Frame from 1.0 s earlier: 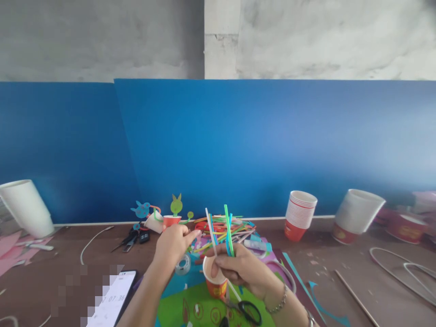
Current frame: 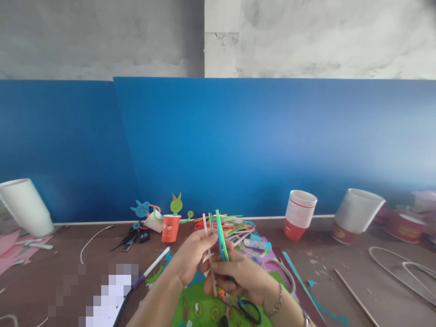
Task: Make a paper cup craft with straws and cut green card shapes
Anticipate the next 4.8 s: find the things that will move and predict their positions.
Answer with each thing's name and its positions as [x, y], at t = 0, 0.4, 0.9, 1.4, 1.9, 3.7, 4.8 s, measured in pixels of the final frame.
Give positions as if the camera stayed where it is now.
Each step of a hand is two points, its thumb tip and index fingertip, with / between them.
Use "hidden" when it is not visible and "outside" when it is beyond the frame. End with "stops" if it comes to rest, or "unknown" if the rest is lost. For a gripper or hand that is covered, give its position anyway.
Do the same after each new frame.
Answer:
bunch of green, blue and pink straws: [219, 245] [215, 238] [215, 238] [215, 237] stops
left hand: [223, 233]/[226, 233] [209, 221]/[210, 224] [209, 219]/[209, 227] [220, 225]/[218, 234] [220, 228]/[223, 235] stops
right hand: [208, 265]/[206, 271] [219, 238]/[217, 253] [215, 241]/[217, 261] [217, 237]/[218, 254] [219, 236]/[224, 254] [217, 238]/[220, 251] [217, 236]/[226, 257]

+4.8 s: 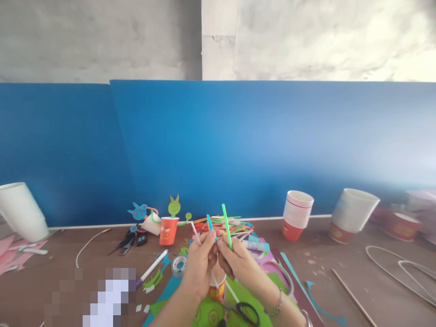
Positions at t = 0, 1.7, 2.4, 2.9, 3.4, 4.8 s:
bunch of green, blue and pink straws: [215, 237] [216, 236] [216, 236] [216, 238] [204, 242] [207, 241]
left hand: [218, 231]/[220, 234] [219, 233]/[222, 238] [220, 233]/[223, 238] [214, 228]/[219, 233] [211, 224]/[208, 233] [224, 233]/[222, 241]

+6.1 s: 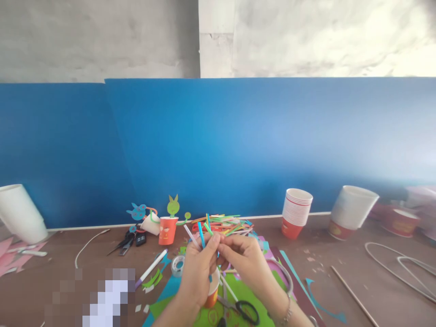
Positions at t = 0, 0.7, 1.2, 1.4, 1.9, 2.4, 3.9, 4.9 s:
right hand: [215, 244]/[215, 255] [215, 242]/[210, 249] [215, 246]/[211, 267] [215, 246]/[215, 271] [216, 242]/[216, 262] [218, 250]/[221, 270] [221, 245]/[215, 257] [219, 246]/[216, 260]

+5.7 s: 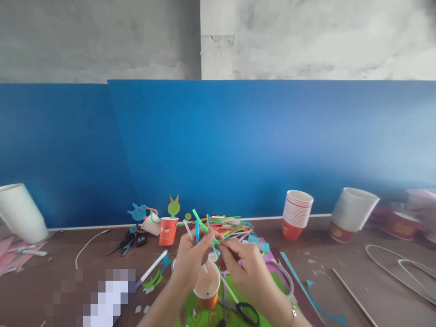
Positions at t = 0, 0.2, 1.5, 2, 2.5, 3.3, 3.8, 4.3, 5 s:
bunch of green, blue and pink straws: [202, 235] [203, 235] [205, 237] [224, 277] [223, 267] [220, 264] [221, 266] [219, 265] [220, 270]
left hand: [216, 229]/[218, 236] [217, 229]/[221, 238] [211, 224]/[216, 232] [242, 257]/[241, 276] [230, 243]/[231, 254] [233, 244]/[233, 254] [235, 247]/[236, 257] [234, 246]/[234, 255] [233, 249]/[241, 259]
right hand: [220, 247]/[220, 264] [221, 247]/[220, 266] [217, 246]/[213, 254] [228, 236]/[228, 241] [241, 221]/[239, 227] [225, 234]/[224, 232] [227, 236]/[222, 233] [229, 231]/[223, 228] [225, 234]/[229, 250]

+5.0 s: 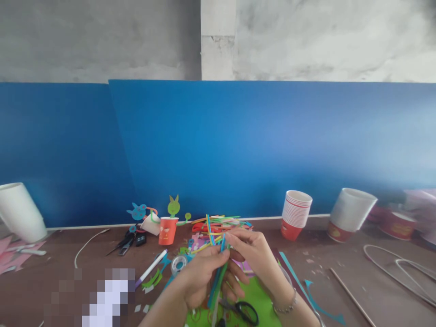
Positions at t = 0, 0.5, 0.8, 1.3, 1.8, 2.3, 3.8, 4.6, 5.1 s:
bunch of green, blue and pink straws: [219, 269] [220, 269] [219, 269] [221, 268] [221, 270] [220, 263] [216, 264] [191, 245] [172, 237]
left hand: [232, 248]/[240, 259] [231, 247]/[237, 253] [234, 246]/[238, 254] [233, 246]/[235, 259] [236, 250]/[238, 260] [232, 242]/[233, 258] [227, 238]/[228, 252] [203, 221]/[205, 230] [185, 213]/[186, 221]
right hand: [225, 233]/[229, 250] [227, 230]/[223, 242] [224, 232]/[233, 254] [227, 229]/[223, 248] [226, 236]/[229, 253] [224, 239]/[220, 220] unknown

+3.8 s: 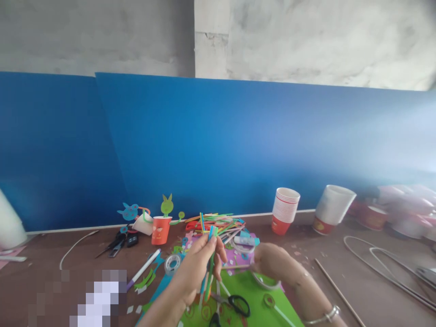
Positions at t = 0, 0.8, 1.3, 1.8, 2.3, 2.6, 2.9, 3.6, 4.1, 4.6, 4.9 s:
bunch of green, blue and pink straws: [210, 261] [185, 243] [166, 236] [175, 223] [200, 237] [196, 232] [200, 236] [205, 243] [210, 250] [207, 244] [206, 243]
small clear tape roll: [172, 264] [172, 262] [172, 260] [188, 227] [209, 235] [211, 231] [209, 234] [211, 238] [216, 244] [215, 240] [214, 239]
left hand: [220, 235]/[221, 248] [196, 220]/[198, 228] [178, 212]/[180, 220] [188, 216]/[187, 220] [218, 244]/[217, 243] [214, 235]/[213, 231] [217, 240]/[217, 239] [217, 249]/[221, 239] [220, 255]/[224, 244] [215, 247]/[219, 236] [213, 247]/[219, 234]

